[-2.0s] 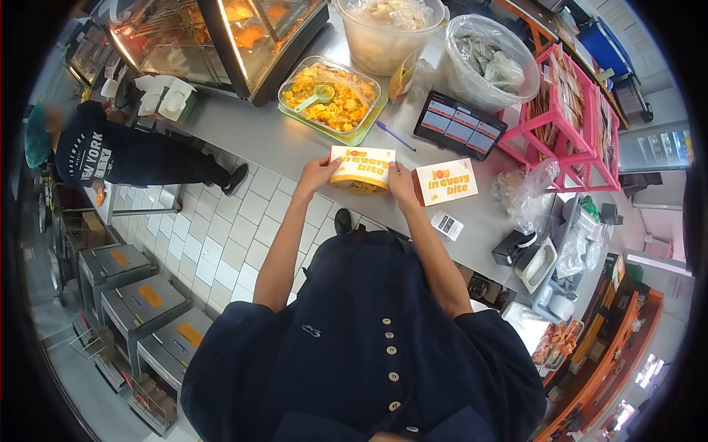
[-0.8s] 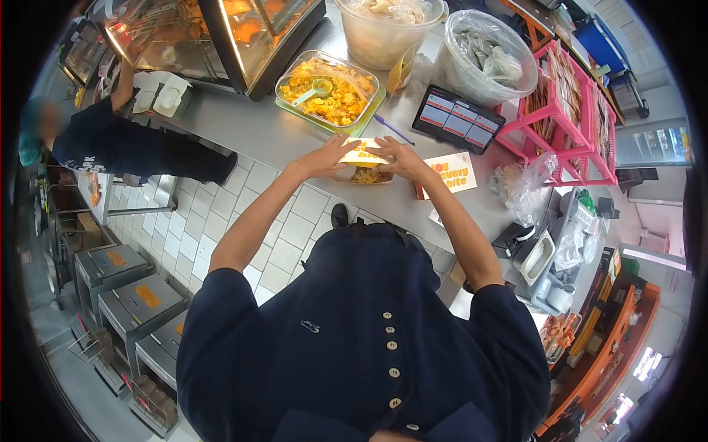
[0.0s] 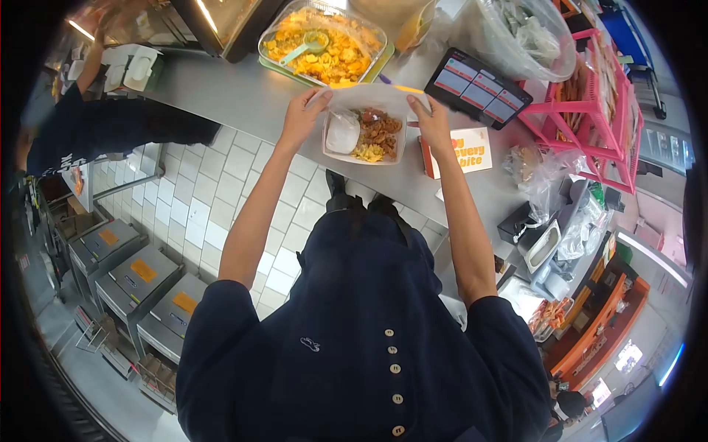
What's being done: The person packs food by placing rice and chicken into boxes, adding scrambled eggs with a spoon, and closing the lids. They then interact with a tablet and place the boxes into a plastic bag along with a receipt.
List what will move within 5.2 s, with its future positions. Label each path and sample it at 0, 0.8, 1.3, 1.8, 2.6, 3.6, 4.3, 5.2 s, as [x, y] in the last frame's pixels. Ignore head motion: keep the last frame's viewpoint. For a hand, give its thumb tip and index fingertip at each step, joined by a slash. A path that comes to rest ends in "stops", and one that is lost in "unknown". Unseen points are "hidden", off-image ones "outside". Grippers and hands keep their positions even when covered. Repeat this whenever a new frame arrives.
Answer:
light green plastic spoon: [308, 46] [308, 46] [310, 45] [345, 78] [375, 139] [380, 144] [388, 148] [288, 23]
left hand: [330, 93]/[331, 92] [294, 53]/[286, 53] [301, 59]/[291, 63] [326, 108]/[330, 115] [333, 153]/[334, 158] [355, 160]/[351, 167] [332, 157]/[330, 165] [318, 155]/[314, 160]
right hand: [408, 97]/[411, 94] [431, 123]/[434, 97] [332, 156]/[327, 147] [352, 148]/[347, 142] [382, 150]/[388, 145] [378, 156]/[381, 162] [400, 157]/[394, 170] [292, 33]/[300, 30]

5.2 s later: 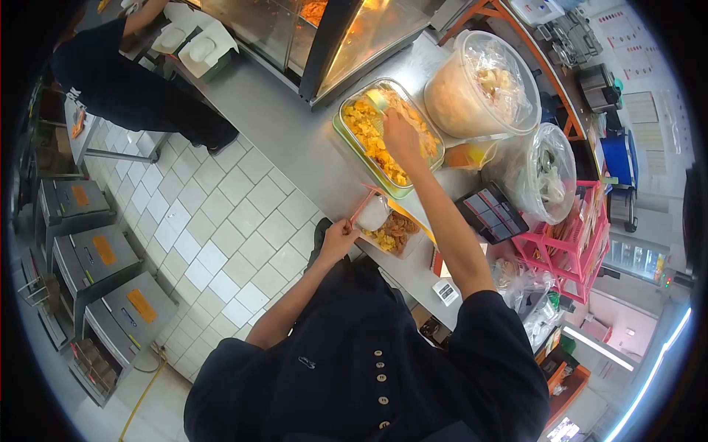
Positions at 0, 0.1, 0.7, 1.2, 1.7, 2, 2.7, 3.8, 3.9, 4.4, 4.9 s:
light green plastic spoon: [379, 103] [385, 122] [385, 136] [382, 125] [357, 125] [389, 124] [408, 237] [437, 192] stops
left hand: [356, 232]/[350, 235] [356, 231]/[348, 234] [357, 228]/[350, 231] [357, 229]/[349, 232] [356, 228]/[350, 231] [359, 228]/[349, 224] [405, 190]/[401, 176] [372, 212]/[370, 197] [375, 206]/[373, 196] [371, 211]/[368, 194] [363, 229]/[400, 227]
right hand: [384, 120]/[389, 118] [394, 129]/[398, 131] [387, 142]/[390, 144] [390, 128]/[389, 131] [362, 132]/[363, 132] [389, 120]/[383, 128] [404, 256]/[407, 254] [404, 238]/[414, 232] [416, 239]/[419, 236] [409, 244]/[414, 241] [394, 259]/[404, 227]

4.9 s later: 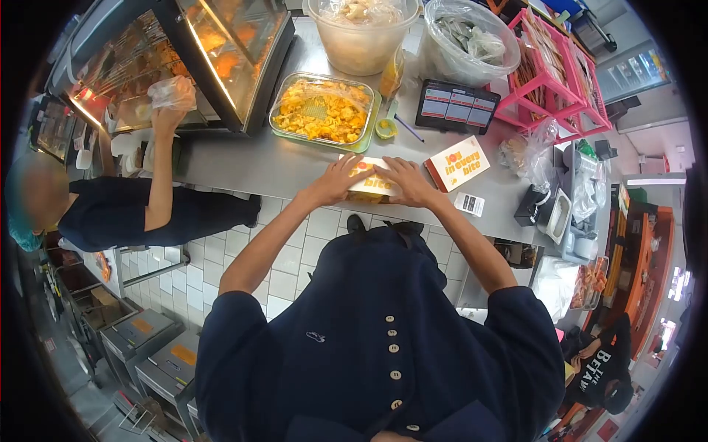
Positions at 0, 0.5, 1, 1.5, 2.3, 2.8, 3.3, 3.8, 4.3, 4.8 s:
white and yellow printed meal box: [368, 179] [369, 179] [374, 177] [374, 177] [406, 176] [412, 172] [411, 171] [410, 170] [410, 169] [408, 177]
light green plastic spoon: [387, 124] [387, 124] [386, 123] [390, 120] [356, 117] stops
purple pen: [408, 128] [408, 128] [408, 128] [389, 142] [399, 128] stops
left hand: [345, 193]/[373, 171] [365, 208]/[373, 175] [367, 199]/[373, 172] [372, 201]/[375, 167] [410, 195]/[402, 162] [418, 191]/[404, 158] [419, 189]/[404, 158] [414, 193]/[404, 159] [415, 189]/[403, 156] [415, 184]/[407, 156]
right hand: [391, 202]/[375, 168] [389, 203]/[378, 183] [397, 114]/[390, 111] [407, 118]/[401, 111] [536, 218]/[539, 221] [531, 222]/[526, 223] [466, 206]/[462, 209] [414, 193]/[416, 197] [411, 191]/[415, 192] [534, 279]/[529, 280]

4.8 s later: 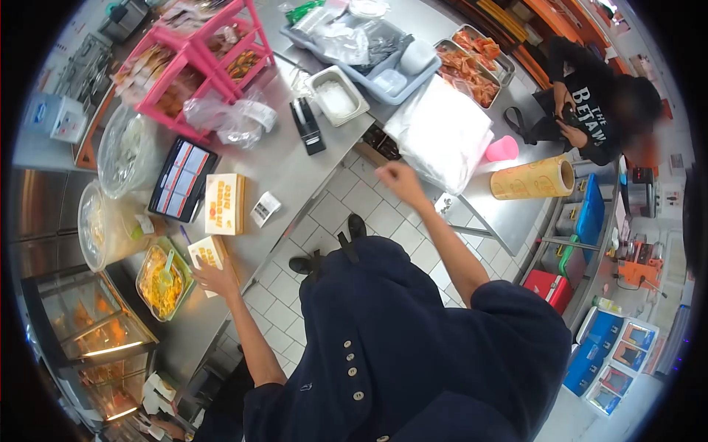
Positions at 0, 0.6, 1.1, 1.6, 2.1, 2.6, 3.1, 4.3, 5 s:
clear plastic bag: [442, 133] [439, 138] [400, 181] [386, 185] [382, 174] [383, 173] [382, 160] [292, 193] [312, 164]
left hand: [224, 256]/[196, 257] [295, 239]/[275, 228] [403, 200]/[366, 149] [348, 210]/[291, 149] [328, 257]/[342, 240] [313, 216]/[306, 183] [329, 207]/[333, 205] [249, 255]/[231, 252] [253, 213]/[242, 201]
right hand: [379, 172]/[381, 174] [445, 133]/[447, 134] [395, 137]/[403, 152] [384, 144]/[379, 150] [422, 99]/[416, 125] [432, 96]/[421, 91] [440, 104]/[430, 110] [357, 131]/[359, 120] [375, 109]/[364, 96]

